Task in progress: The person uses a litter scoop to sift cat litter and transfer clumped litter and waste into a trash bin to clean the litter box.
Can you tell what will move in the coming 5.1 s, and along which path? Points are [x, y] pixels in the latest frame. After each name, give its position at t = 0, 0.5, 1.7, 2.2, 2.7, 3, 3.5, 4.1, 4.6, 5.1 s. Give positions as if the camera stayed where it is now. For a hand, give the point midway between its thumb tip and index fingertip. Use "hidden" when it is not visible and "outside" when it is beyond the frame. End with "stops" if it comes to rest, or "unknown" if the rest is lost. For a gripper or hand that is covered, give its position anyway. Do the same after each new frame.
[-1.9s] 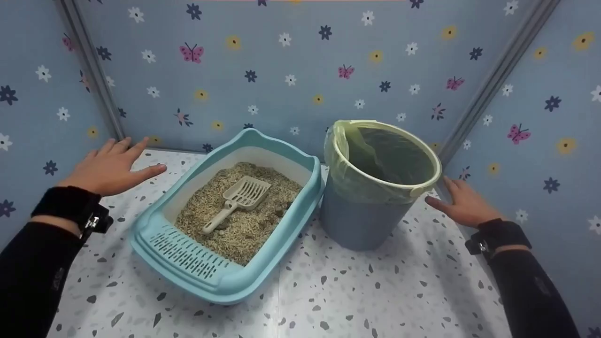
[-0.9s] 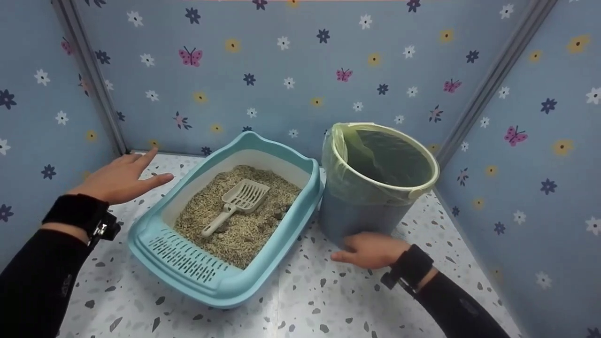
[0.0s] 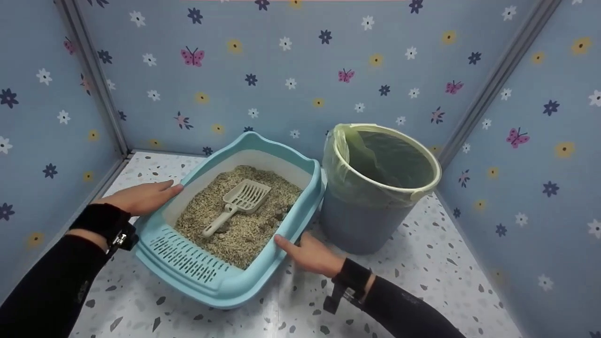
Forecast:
light blue litter box: [233, 218] [233, 218] [253, 221] [260, 221] [267, 221] stops
left hand: [170, 179] [171, 186] [191, 222] [198, 228] [206, 231] [208, 218] [210, 206] stops
right hand: [274, 238] [267, 236] [302, 234] [310, 229] [316, 223] [318, 225] [308, 215] [257, 225] [251, 225] [260, 219]

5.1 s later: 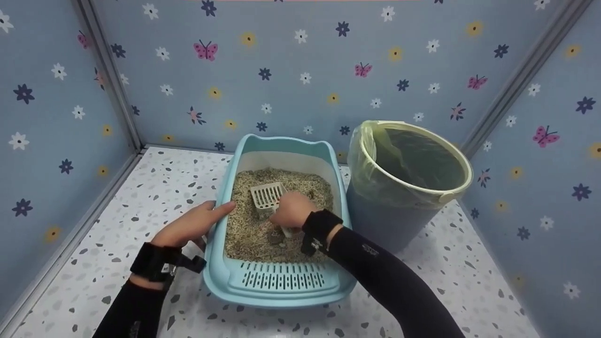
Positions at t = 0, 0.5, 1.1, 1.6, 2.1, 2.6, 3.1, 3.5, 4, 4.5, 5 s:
beige slotted litter scoop: [270, 199] [276, 199] [294, 214] [307, 224] [317, 233] [323, 235] [325, 240] [326, 241] [322, 242] [303, 241] [264, 238]
brown litter clump: [275, 238] [275, 238] [275, 238] [275, 238] [275, 238] [275, 238] [275, 238] [275, 238] [275, 238] [262, 237] [234, 233]
right hand: [274, 218] [289, 204] [312, 212] [324, 223] [339, 226] [345, 222] [339, 216] [332, 213] [322, 222] [313, 234] [278, 238]

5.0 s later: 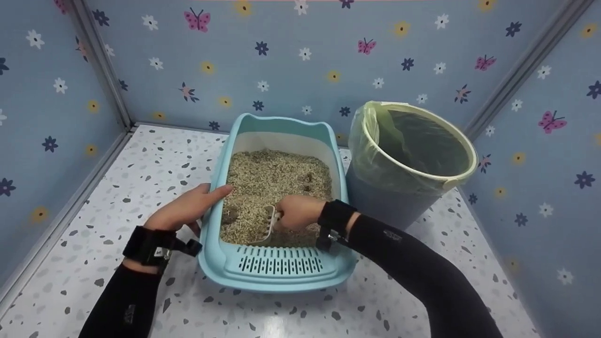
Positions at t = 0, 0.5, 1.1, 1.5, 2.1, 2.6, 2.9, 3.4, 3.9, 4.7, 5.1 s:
beige slotted litter scoop: [260, 223] [252, 220] [250, 217] [249, 214] [248, 213] [248, 212] [249, 203] [260, 180] [279, 170] [296, 181] [303, 186]
brown litter clump: [229, 216] [228, 214] [228, 211] [228, 207] [235, 208] [249, 219] [251, 208] [262, 187] [281, 177] [301, 189] [310, 193]
right hand: [275, 222] [268, 215] [268, 212] [268, 210] [263, 211] [262, 210] [263, 202] [274, 188] [293, 183] [313, 192] [321, 193]

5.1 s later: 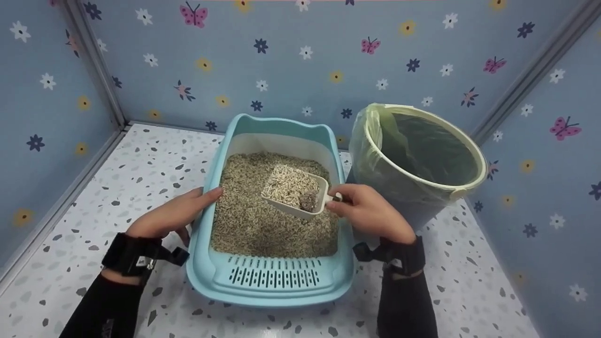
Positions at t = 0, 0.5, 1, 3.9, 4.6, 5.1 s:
beige slotted litter scoop: [300, 192] [300, 194] [297, 197] [291, 209] [300, 210] [290, 213]
brown litter clump: [307, 201] [308, 204] [307, 207] [287, 218] [301, 222] [292, 224]
right hand: [319, 200] [321, 203] [318, 204] [317, 213] stops

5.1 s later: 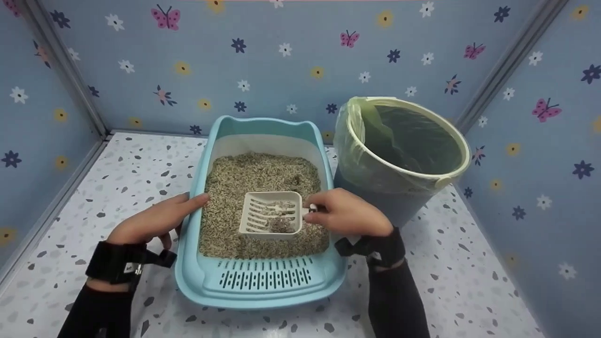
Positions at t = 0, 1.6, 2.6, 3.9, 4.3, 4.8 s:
beige slotted litter scoop: [277, 214] [280, 225] [286, 206] [367, 121] [388, 110] [398, 115]
brown litter clump: [280, 224] [283, 237] [288, 217] [364, 128] [383, 119] [393, 128]
right hand: [303, 214] [304, 218] [306, 208] [390, 138] [409, 129] [417, 132]

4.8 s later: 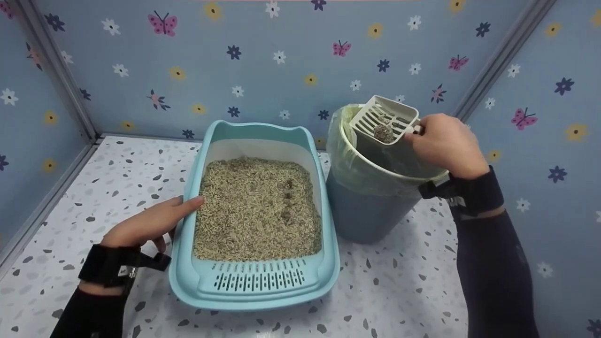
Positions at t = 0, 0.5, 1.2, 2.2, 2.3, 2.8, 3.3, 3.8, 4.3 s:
beige slotted litter scoop: [388, 121] [387, 127] [386, 124] [358, 132] [346, 141] [295, 180] [295, 206] [302, 222] [308, 228]
right hand: [406, 137] [408, 139] [406, 132] [379, 147] [368, 154] [319, 183] [307, 192] [297, 188] [290, 187]

